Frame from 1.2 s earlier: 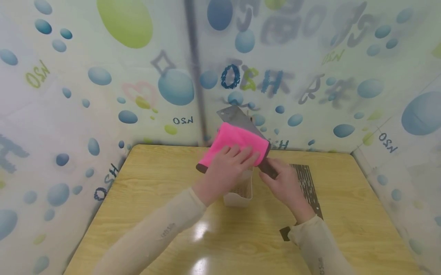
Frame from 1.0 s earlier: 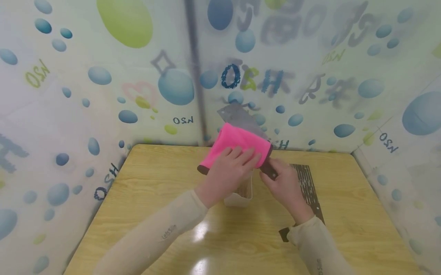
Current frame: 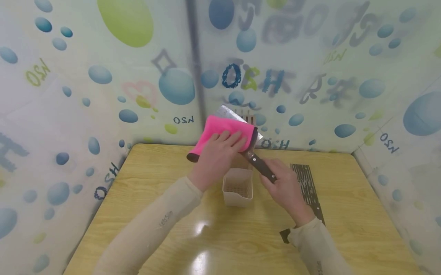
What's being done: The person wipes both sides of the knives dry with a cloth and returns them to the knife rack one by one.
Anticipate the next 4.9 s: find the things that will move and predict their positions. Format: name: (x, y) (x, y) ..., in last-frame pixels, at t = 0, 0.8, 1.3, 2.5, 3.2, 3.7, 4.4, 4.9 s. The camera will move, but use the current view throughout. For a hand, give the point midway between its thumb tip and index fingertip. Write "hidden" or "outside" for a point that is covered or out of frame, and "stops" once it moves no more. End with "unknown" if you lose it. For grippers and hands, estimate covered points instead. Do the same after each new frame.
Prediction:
pink cloth with black trim: (223, 134) (219, 128) (211, 122) (219, 127) (212, 124) (226, 134) (238, 144) (231, 139)
left hand: (239, 145) (232, 138) (222, 127) (230, 136) (223, 131) (241, 146) (253, 160) (245, 150)

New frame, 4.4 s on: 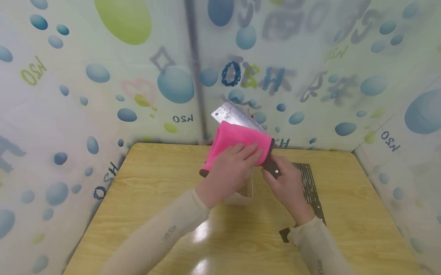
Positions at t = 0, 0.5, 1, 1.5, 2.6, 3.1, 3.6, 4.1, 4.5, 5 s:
pink cloth with black trim: (238, 144) (230, 138) (235, 144) (225, 132) (226, 125) (240, 131) (237, 128) (237, 130) (238, 135) (227, 127)
left hand: (253, 160) (245, 149) (250, 158) (237, 143) (240, 135) (252, 147) (248, 142) (248, 145) (248, 151) (238, 140)

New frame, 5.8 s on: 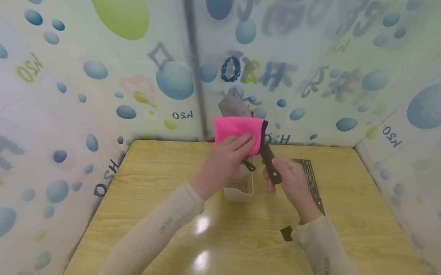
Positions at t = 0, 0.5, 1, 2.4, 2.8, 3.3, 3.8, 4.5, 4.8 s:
pink cloth with black trim: (238, 134) (245, 140) (239, 134) (227, 124) (219, 117) (218, 112) (222, 119) (225, 119) (231, 128)
plain steel cleaver with black handle: (253, 137) (254, 135) (251, 138) (247, 139) (243, 142) (243, 142) (248, 138) (251, 136) (256, 134)
left hand: (250, 150) (252, 157) (250, 149) (238, 134) (224, 120) (223, 117) (226, 124) (229, 125) (237, 135)
right hand: (265, 164) (264, 161) (260, 166) (261, 170) (260, 173) (259, 173) (262, 170) (264, 169) (266, 166)

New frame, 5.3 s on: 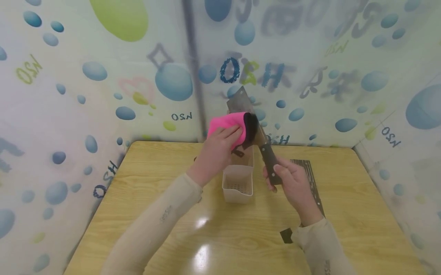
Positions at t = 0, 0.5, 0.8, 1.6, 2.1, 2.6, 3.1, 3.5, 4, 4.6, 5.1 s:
pink cloth with black trim: (230, 129) (216, 115) (212, 112) (233, 133) (225, 121) (209, 115) (204, 117) (222, 131) (221, 126) (225, 129) (228, 132)
plain steel cleaver with black handle: (255, 135) (247, 140) (246, 140) (256, 134) (246, 140) (249, 132) (248, 131) (246, 132) (241, 137) (241, 139) (246, 137)
left hand: (235, 136) (217, 121) (215, 118) (239, 143) (229, 131) (208, 116) (215, 119) (238, 138) (238, 135) (243, 144) (243, 147)
right hand: (266, 166) (264, 174) (263, 175) (265, 168) (257, 172) (263, 160) (262, 161) (261, 161) (257, 164) (258, 164) (262, 161)

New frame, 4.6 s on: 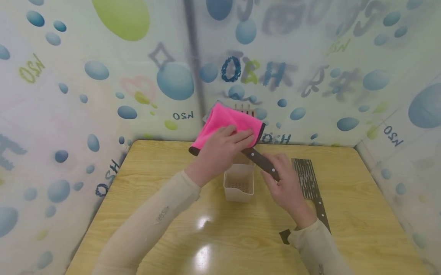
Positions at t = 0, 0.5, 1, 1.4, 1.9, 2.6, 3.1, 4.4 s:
pink cloth with black trim: (227, 128) (229, 131) (217, 123) (209, 119) (199, 115) (215, 128) (225, 137) (210, 131)
left hand: (244, 142) (244, 146) (232, 135) (221, 127) (209, 120) (228, 137) (242, 146) (223, 137)

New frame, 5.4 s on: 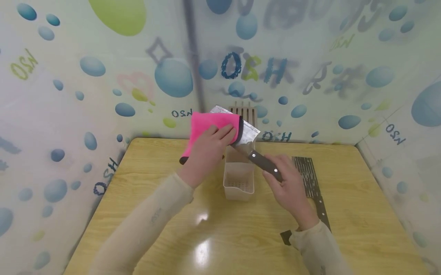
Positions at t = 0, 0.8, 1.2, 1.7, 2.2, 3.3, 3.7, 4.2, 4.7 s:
pink cloth with black trim: (212, 131) (228, 139) (234, 142) (216, 130) (207, 127) (173, 169) (179, 175) (182, 177) (181, 181)
plain steel cleaver with black handle: (243, 139) (246, 140) (247, 140) (248, 145) (257, 135) (273, 128) (280, 126) (286, 122) (288, 117)
left hand: (227, 138) (245, 152) (251, 155) (229, 138) (199, 130) (183, 166) (190, 173) (194, 179) (209, 163)
right hand: (260, 164) (262, 160) (262, 160) (267, 159) (280, 150) (296, 140) (299, 140) (306, 133) (311, 122)

